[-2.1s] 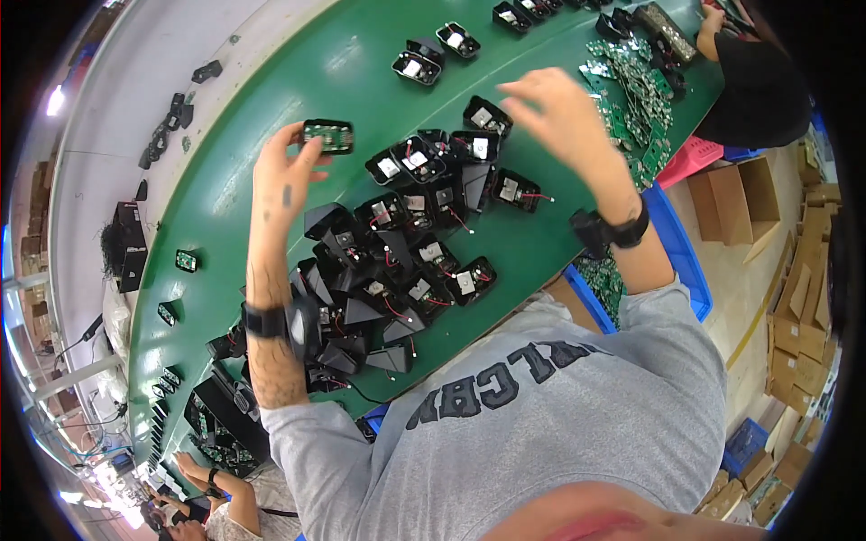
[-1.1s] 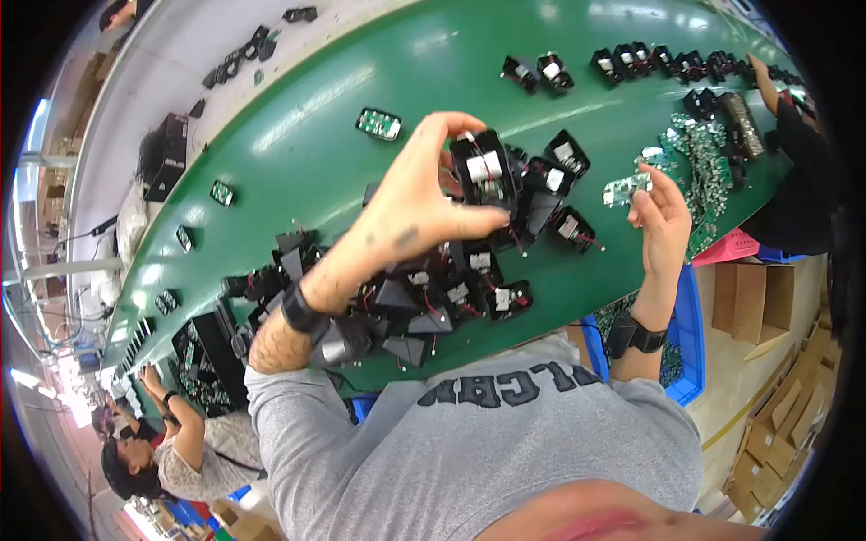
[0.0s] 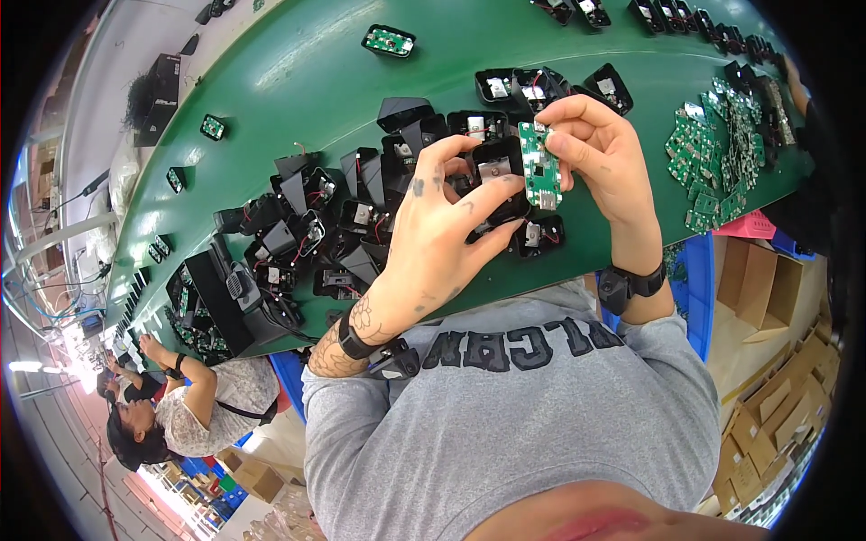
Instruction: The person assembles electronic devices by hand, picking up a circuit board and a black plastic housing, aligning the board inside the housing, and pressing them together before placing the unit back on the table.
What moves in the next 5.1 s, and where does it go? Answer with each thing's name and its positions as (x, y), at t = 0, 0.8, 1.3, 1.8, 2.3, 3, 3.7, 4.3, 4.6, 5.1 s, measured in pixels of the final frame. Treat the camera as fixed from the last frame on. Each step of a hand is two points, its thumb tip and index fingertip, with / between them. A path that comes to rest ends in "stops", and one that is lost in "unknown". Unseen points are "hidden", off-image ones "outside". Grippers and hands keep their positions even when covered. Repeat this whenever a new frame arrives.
black plastic housing: (498, 180) (502, 180) (500, 184) (500, 198) (510, 206) (517, 197) (523, 175) (518, 174) (523, 182) (504, 192)
green circuit board: (539, 165) (544, 173) (533, 189) (516, 191) (518, 205) (523, 192) (529, 172) (521, 181) (523, 191) (507, 194)
left hand: (507, 229)/(513, 185) (510, 226)/(518, 185) (509, 230)/(513, 188) (522, 237)/(484, 141) (528, 242)/(509, 165) (527, 238)/(503, 146) (521, 211)/(488, 131) (507, 209)/(484, 141) (516, 219)/(487, 140) (512, 224)/(493, 152)
right hand: (546, 138)/(536, 118) (555, 143)/(542, 122) (539, 161)/(527, 143) (527, 171)/(525, 152) (521, 199)/(531, 185) (522, 207)/(509, 142) (521, 197)/(523, 133) (521, 195)/(523, 140) (529, 185)/(527, 143) (516, 216)/(513, 166)

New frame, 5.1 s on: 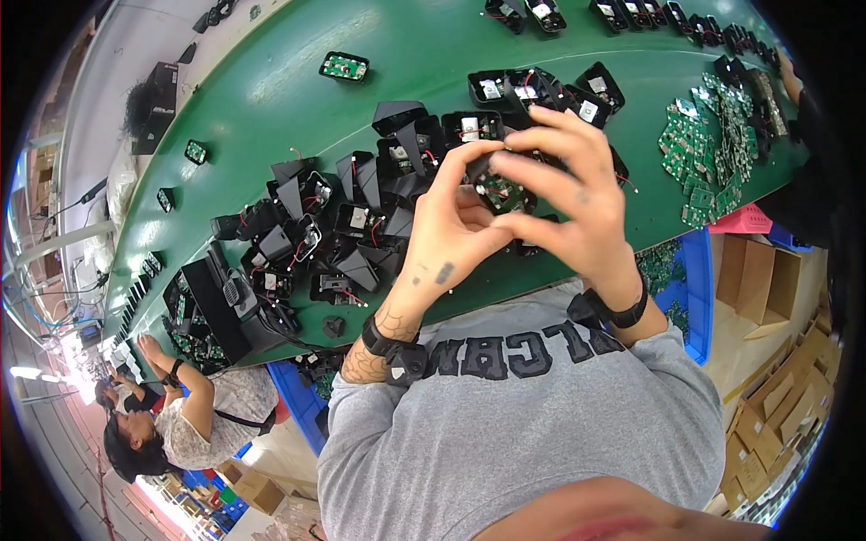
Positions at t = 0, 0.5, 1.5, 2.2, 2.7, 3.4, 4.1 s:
black plastic housing: (501, 185) (485, 174) (482, 184) (494, 202) (503, 222) (492, 182) (402, 52)
green circuit board: (503, 191) (500, 172) (495, 188) (492, 202) (503, 222) (502, 184) (404, 52)
left hand: (509, 221)/(488, 150) (519, 214)/(479, 159) (496, 209)/(482, 156) (480, 206)/(498, 170) (479, 210)/(505, 215) (507, 207)/(495, 141) (391, 44)/(384, 29)
right hand: (513, 212)/(508, 160) (499, 192)/(504, 179) (518, 197)/(526, 190) (527, 210)/(517, 197) (559, 240)/(531, 223) (527, 192)/(530, 180) (645, 150)/(651, 120)

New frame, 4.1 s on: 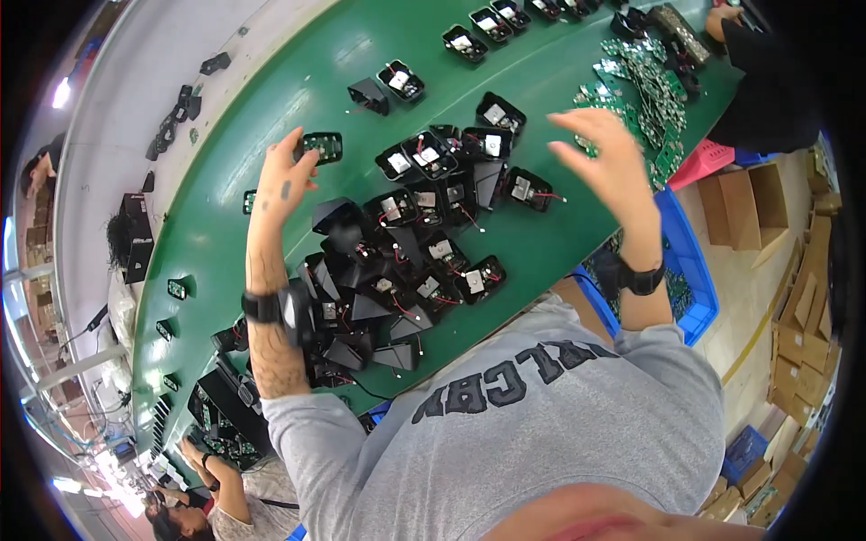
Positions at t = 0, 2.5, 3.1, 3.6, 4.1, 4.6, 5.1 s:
black plastic housing: (321, 147) (275, 195) stops
green circuit board: (322, 147) (275, 195) stops
black plastic housing: (401, 81) (432, 198) (416, 255) (412, 255) (422, 252) (437, 259) (452, 254)
green circuit board: hidden (468, 264) (476, 234) (458, 240) (431, 250) (433, 260) (451, 258)
left hand: (310, 143)/(302, 129) (456, 245)/(414, 201) (407, 270)/(402, 230) (407, 268)/(400, 230) (409, 261)/(403, 218) (463, 289)/(428, 211) (466, 285)/(418, 204)
right hand: (561, 154)/(557, 121) (492, 311)/(442, 217) (498, 268)/(472, 179) (488, 269)/(450, 218) (467, 276)/(431, 242) (473, 280)/(442, 268) (477, 263)/(451, 253)

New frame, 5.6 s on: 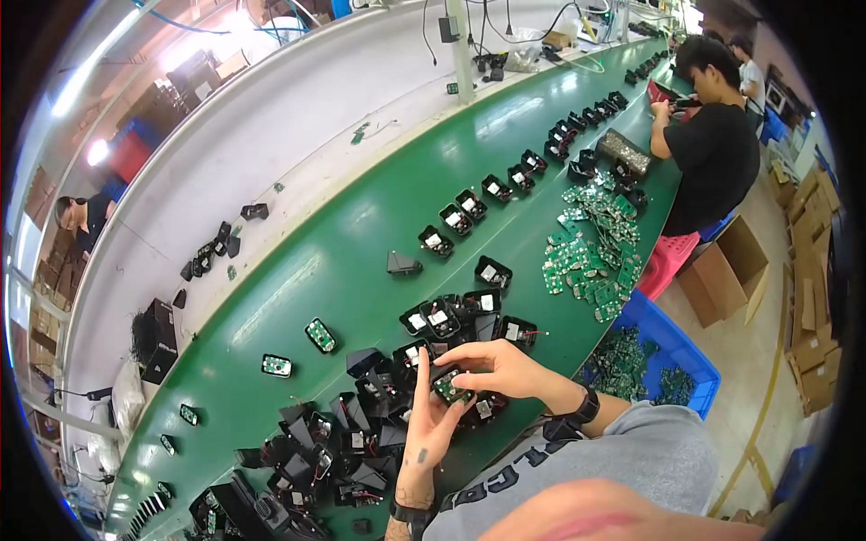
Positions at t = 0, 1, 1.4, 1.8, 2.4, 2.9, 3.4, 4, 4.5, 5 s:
black plastic housing: (449, 384) (422, 377) (414, 381) (415, 371) (420, 386) (433, 393) (433, 385) (430, 384) (432, 362) (344, 306)
green circuit board: (451, 385) (431, 378) (423, 382) (427, 367) (435, 386) (435, 385) (436, 384) (442, 379) (437, 362) (344, 306)
left hand: (466, 403)/(420, 352) (445, 383)/(404, 360) (437, 384)/(394, 367) (445, 384)/(405, 355) (442, 398)/(418, 363) (448, 405)/(429, 369) (424, 383)/(436, 368) (450, 394)/(422, 357) (445, 376)/(418, 334) (338, 303)/(334, 300)
right hand: (457, 382)/(439, 361) (446, 373)/(439, 361) (446, 380)/(437, 361) (449, 358)/(441, 354) (455, 383)/(455, 377) (459, 390)/(454, 380) (467, 381)/(461, 371) (465, 375)/(461, 370) (461, 377)/(452, 368) (553, 288)/(536, 271)

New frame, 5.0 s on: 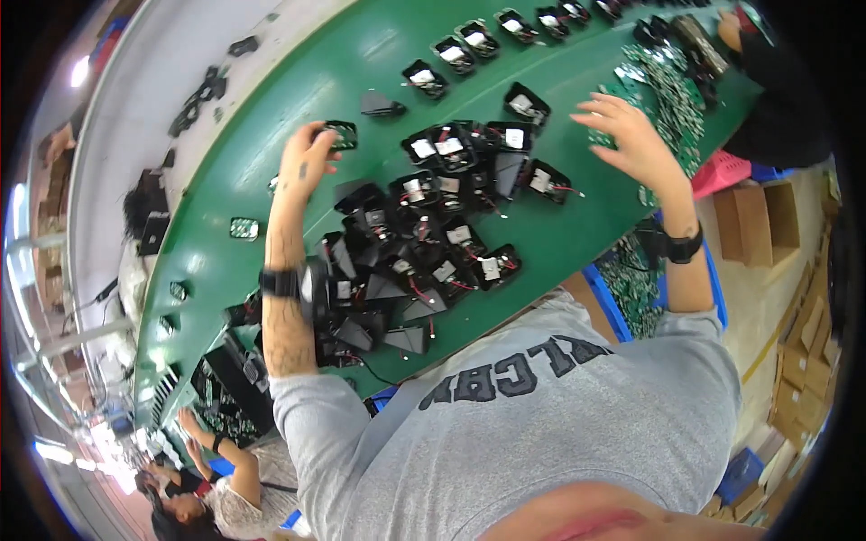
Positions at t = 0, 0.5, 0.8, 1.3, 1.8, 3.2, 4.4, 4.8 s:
black plastic housing: (337, 135) (312, 167) stops
green circuit board: (338, 135) (312, 166) stops
black plastic housing: (382, 104) (384, 109) (412, 97) (483, 226) (436, 242) (449, 237) (477, 236) (478, 245)
green circuit board: hidden (576, 129) (578, 130) (578, 130) (578, 137) (478, 234) (479, 233) (477, 243)
left hand: (329, 132)/(327, 129) (391, 93)/(368, 111) (434, 113)/(411, 83) (504, 256)/(482, 197) (422, 252)/(429, 212) (462, 257)/(442, 202) (486, 257)/(454, 188) (487, 257)/(478, 209)
right hand: (598, 149)/(582, 123) (577, 116)/(589, 105) (589, 164)/(579, 148) (509, 236)/(505, 220) (600, 149)/(573, 125) (509, 266)/(486, 220) (495, 220)/(471, 195) (481, 241)/(465, 202)

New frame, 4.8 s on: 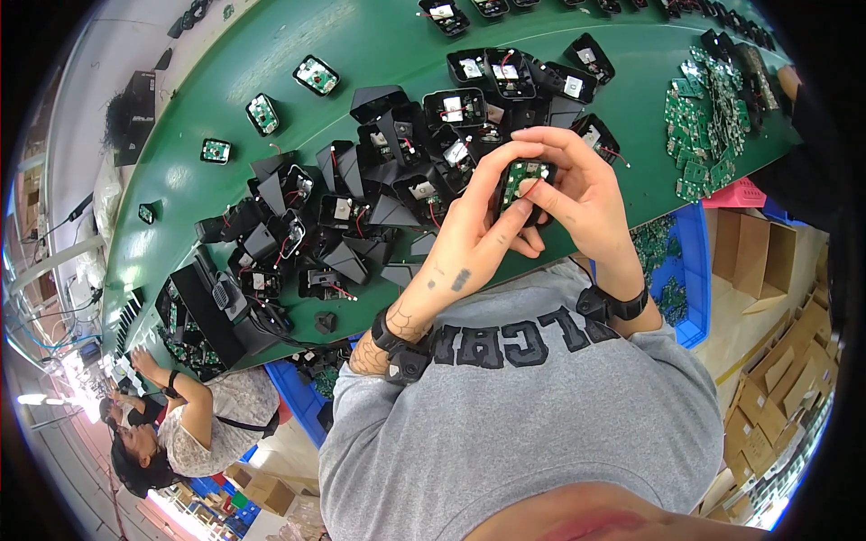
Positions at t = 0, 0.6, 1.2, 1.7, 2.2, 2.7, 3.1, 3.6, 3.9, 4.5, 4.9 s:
black plastic housing: (525, 187) (507, 185) (495, 181) (488, 171) (478, 167) (480, 172) (479, 171) (492, 177) (510, 182) (487, 138) (441, 161)
green circuit board: (525, 184) (507, 181) (496, 177) (485, 170) (482, 176) (489, 181) (494, 177) (499, 175) (523, 183) (508, 140) (461, 162)
left hand: (529, 203)/(529, 147) (513, 191)/(514, 155) (517, 191)/(494, 139) (473, 182)/(460, 125) (495, 182)/(460, 131) (496, 191)/(463, 143) (490, 193)/(459, 144) (493, 191)/(478, 141) (502, 196)/(492, 147) (512, 174)/(456, 106) (444, 177)/(420, 138)
right hand: (527, 182)/(517, 135) (509, 185)/(500, 145) (513, 180)/(518, 163) (523, 190)/(521, 184) (512, 183)/(517, 181) (518, 190)/(523, 185) (511, 184)/(517, 184) (541, 221)/(529, 209) (548, 204)/(541, 193) (507, 158)/(517, 141) (503, 226)/(498, 190)

